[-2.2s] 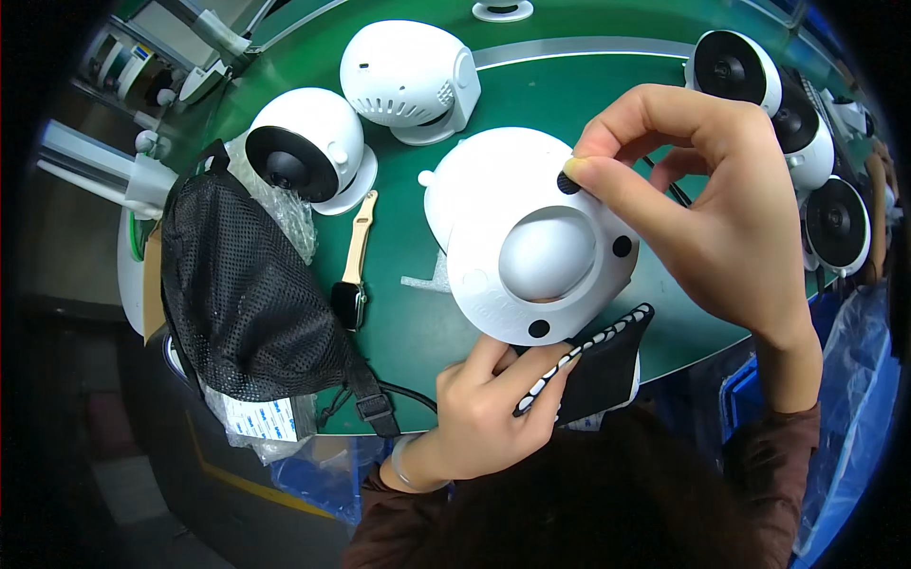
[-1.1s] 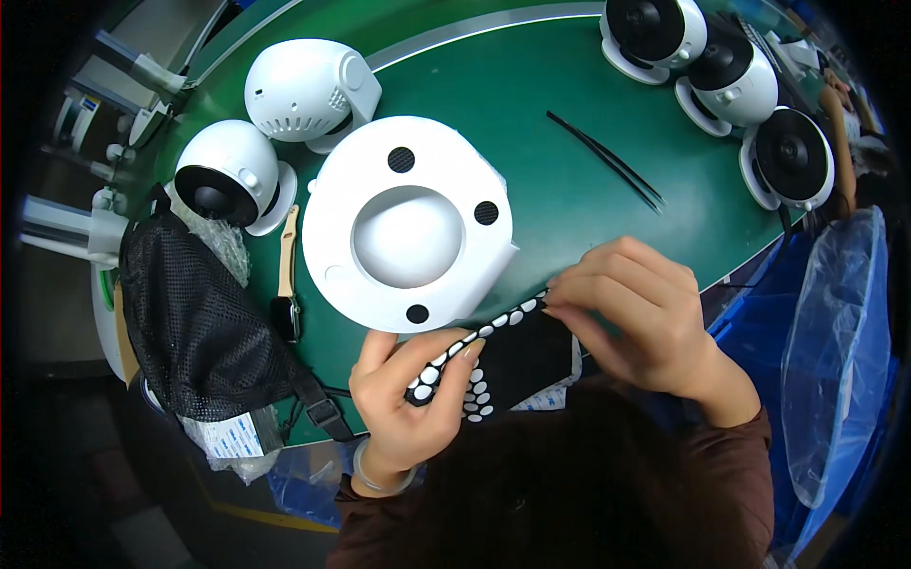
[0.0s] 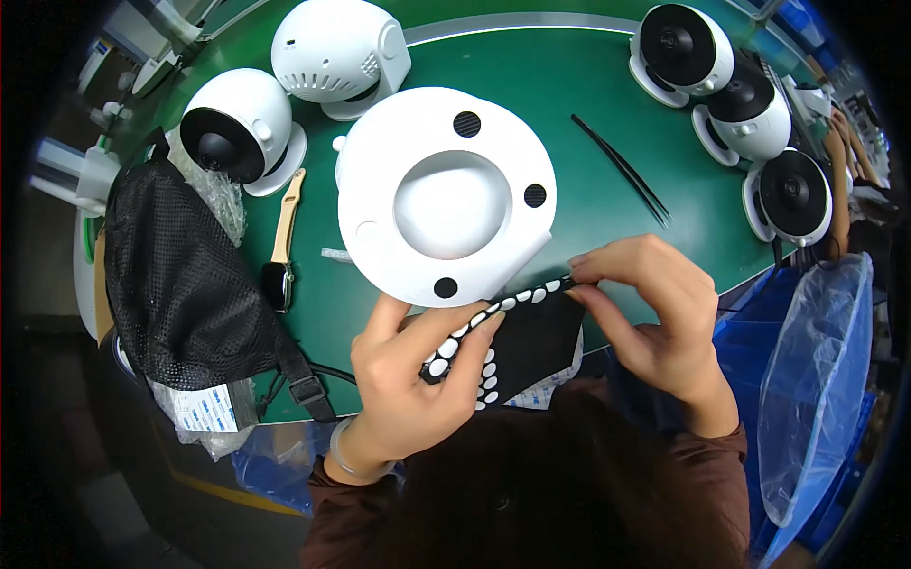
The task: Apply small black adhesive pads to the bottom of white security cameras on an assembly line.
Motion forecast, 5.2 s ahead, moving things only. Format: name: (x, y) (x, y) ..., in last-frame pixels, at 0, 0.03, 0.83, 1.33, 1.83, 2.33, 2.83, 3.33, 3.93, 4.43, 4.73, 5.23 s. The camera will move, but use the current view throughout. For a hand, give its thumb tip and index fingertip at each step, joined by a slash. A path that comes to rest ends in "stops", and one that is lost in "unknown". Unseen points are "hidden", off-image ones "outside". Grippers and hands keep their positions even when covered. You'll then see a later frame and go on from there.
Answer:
white security camera: (448, 199) (448, 199) (436, 202) (444, 202) (447, 199) (469, 196) (456, 200) (451, 202) (455, 202) (457, 204) (453, 192) (455, 191)
small round black pad: (467, 124) (467, 124) (467, 124) (467, 124) (467, 124) (467, 124) (467, 124) (467, 124) (467, 124) (467, 124) (480, 124) (504, 124)
small round black pad: hidden hidden hidden hidden hidden hidden hidden hidden hidden (501, 248) (393, 243) (387, 249)
left hand: (481, 323)/(481, 300) (481, 324)/(481, 300) (471, 323)/(470, 296) (477, 317)/(482, 289) (478, 314)/(483, 290) (493, 317)/(502, 291) (483, 317)/(488, 294) (481, 314)/(486, 290) (480, 316)/(485, 293) (489, 320)/(491, 294) (498, 322)/(505, 292) (501, 327)/(510, 291)
right hand: (591, 295)/(594, 282) (592, 293)/(593, 281) (578, 283)/(584, 271) (606, 331)/(622, 319) (589, 303)/(597, 292) (607, 319)/(613, 303) (590, 292)/(595, 277) (600, 320)/(608, 307) (589, 287)/(597, 276) (548, 242)/(552, 222) (430, 234)/(427, 229) (422, 240)/(416, 235)

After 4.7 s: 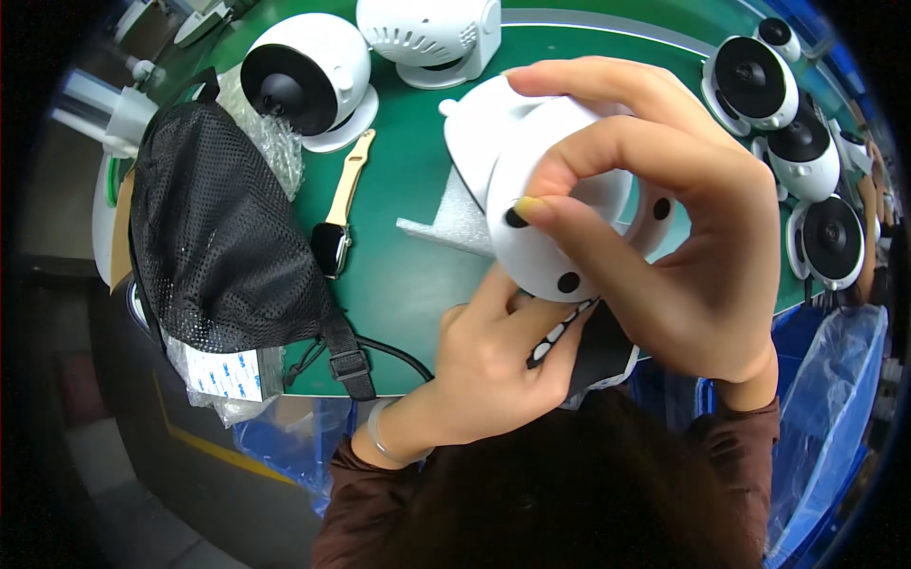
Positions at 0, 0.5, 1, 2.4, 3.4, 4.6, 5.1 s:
black adhesive pad sheet: (598, 349) (593, 348) (601, 333) (525, 333) (540, 344) (534, 354) (542, 362)
white security camera: (555, 178) (553, 178) (558, 174) outside outside stops
small round black pad: (566, 115) (599, 121) (632, 129) hidden hidden hidden hidden
left hand: (573, 315)/(590, 287) (575, 321)/(595, 286) (570, 313)/(587, 284) (459, 329)/(455, 312) (505, 346)/(503, 330) (506, 369)/(502, 350) (498, 370)/(499, 353)
right hand: (556, 216)/(560, 210) (546, 220)/(547, 214) (522, 173)/(505, 97) outside (372, 231)/(343, 214) (395, 155)/(346, 117) (419, 77)/(373, 41)

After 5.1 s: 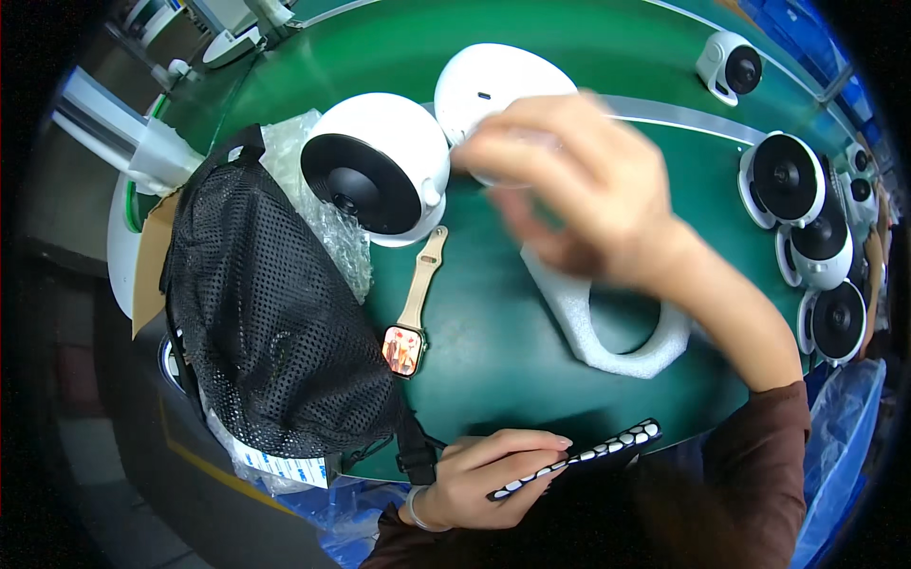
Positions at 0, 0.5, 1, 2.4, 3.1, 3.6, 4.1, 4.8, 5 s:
black adhesive pad sheet: (591, 462) (584, 452) (574, 445) (612, 461) (612, 481) (609, 476) (625, 456) (626, 458) (599, 487)
white security camera: (501, 88) (506, 118) (586, 73) (645, 307) (645, 307) (645, 307) (668, 316) (674, 334) (685, 353)
left hand: (552, 466)/(557, 455) (541, 451)/(548, 440) (534, 433)/(538, 423) (569, 451)/(574, 440) (600, 460)/(604, 450) (590, 437)/(589, 427) (625, 418)/(634, 405) (618, 432)/(627, 419) (583, 470)/(590, 459)
right hand: (512, 202)/(479, 167) (560, 183)/(550, 145) (678, 101)/(647, 81) (670, 450)/(692, 421) (674, 446)/(685, 443) (673, 448)/(684, 451) (655, 392)/(660, 388) (662, 384)/(686, 372) (667, 458)/(690, 420)

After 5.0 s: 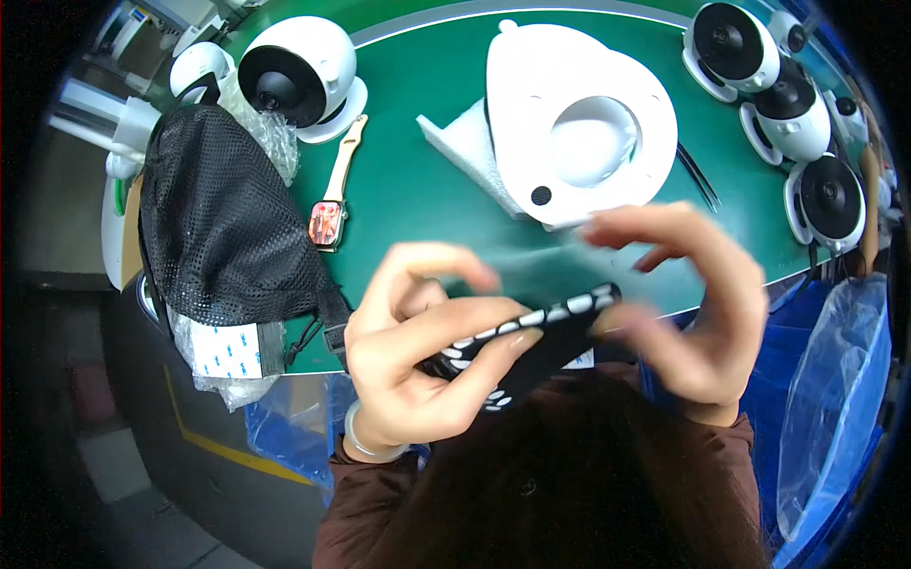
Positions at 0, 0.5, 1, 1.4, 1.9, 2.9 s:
black adhesive pad sheet: (538, 349) (604, 340) (589, 335) (591, 337) (602, 290) hidden
left hand: (516, 328)/(513, 301) (560, 334)/(552, 323) (557, 312)/(579, 295) (548, 308)/(568, 292) (551, 261)/(565, 241) unknown
right hand: (614, 286)/(626, 222) (631, 328)/(648, 282) (621, 318)/(624, 295) (622, 302)/(629, 298) (668, 187)/(668, 181) (656, 191)/(661, 183)

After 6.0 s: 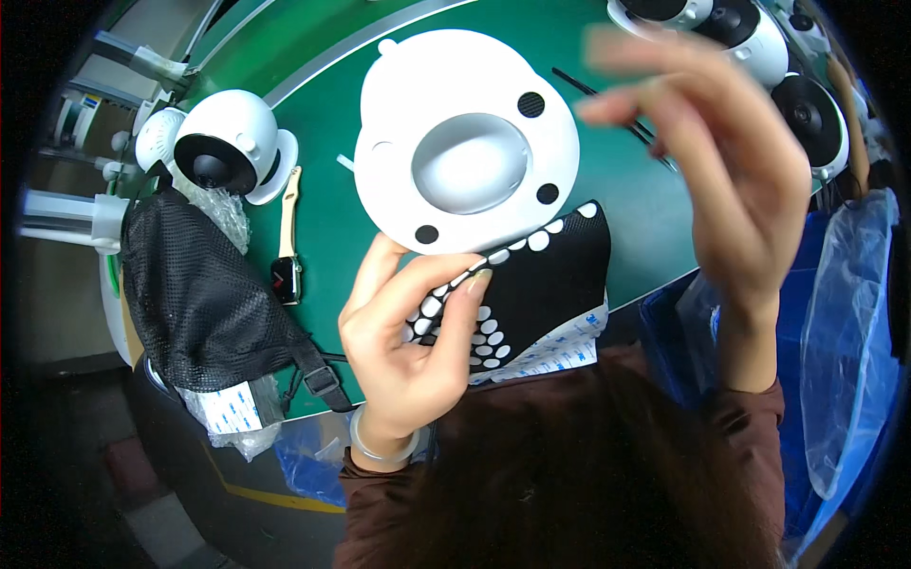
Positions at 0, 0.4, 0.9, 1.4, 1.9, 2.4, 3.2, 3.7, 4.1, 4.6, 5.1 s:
black adhesive pad sheet: (538, 292) (534, 304) (523, 303) (526, 311) (529, 303) (536, 290) (454, 322) (458, 316) (452, 326) (467, 319) (498, 313)
white security camera: (465, 142) (488, 142) (474, 142) (411, 148) (399, 155) (374, 160) outside outside stops
white security camera: (158, 138) (158, 138) (158, 138) (158, 138) (158, 138) (158, 138) (158, 138) (158, 138) outside hidden (478, 86)
small round black pad: (427, 235) (427, 235) (427, 235) (427, 235) (427, 235) (465, 227) hidden hidden hidden hidden hidden
left hand: (468, 278)/(471, 256) (479, 292)/(481, 258) (479, 279)/(473, 255) (495, 276)/(487, 258) (505, 278)/(496, 258) (503, 273)/(494, 253) (408, 323)/(397, 303) (412, 319)/(400, 298) (417, 329)/(403, 308) (428, 319)/(414, 301) (452, 295)/(437, 278)
right hand: (656, 109)/(614, 47) (587, 255)/(579, 234) (593, 249)/(587, 238) (442, 139)/(436, 118) (442, 140)/(440, 130) (414, 134)/(444, 113) outside outside (333, 50)/(344, 26) outside (499, 35)/(515, 20)

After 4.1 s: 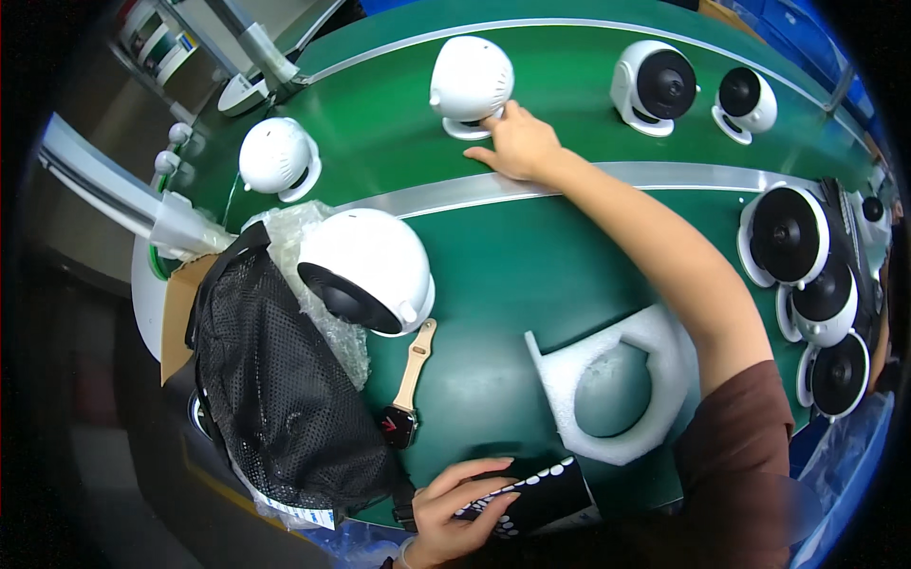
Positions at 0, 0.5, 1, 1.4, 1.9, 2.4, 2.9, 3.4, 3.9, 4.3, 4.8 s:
black adhesive pad sheet: (541, 501) (560, 506) (592, 520) (608, 539) (622, 564) (623, 559) (655, 506) (641, 499) (639, 499) (625, 500) (627, 504)
white security camera: (471, 83) outside (679, 457) (693, 453) (693, 453) (693, 453) (693, 453) (655, 446) (673, 451) stops
small round black pad: hidden hidden hidden hidden hidden hidden hidden (655, 498) (649, 474) (624, 468) (624, 470)
left hand: (510, 494)/(505, 478) (527, 496)/(525, 487) (567, 505)/(565, 497) (591, 525)/(592, 516) (599, 548)/(609, 548) (599, 538)/(617, 538) (621, 491)/(628, 487) (608, 490)/(620, 486) (615, 484)/(622, 474) (614, 486)/(627, 476) (617, 487)/(630, 478)
right hand: (472, 151)/(488, 123) (677, 155)/(676, 139) (696, 358)/(703, 312) (641, 546)/(672, 517) (646, 549)/(658, 542) (650, 534)/(659, 544) (708, 530)/(717, 536) (687, 488)/(691, 483) (678, 466)/(681, 464) (648, 464)/(654, 462) (645, 469)/(654, 465)

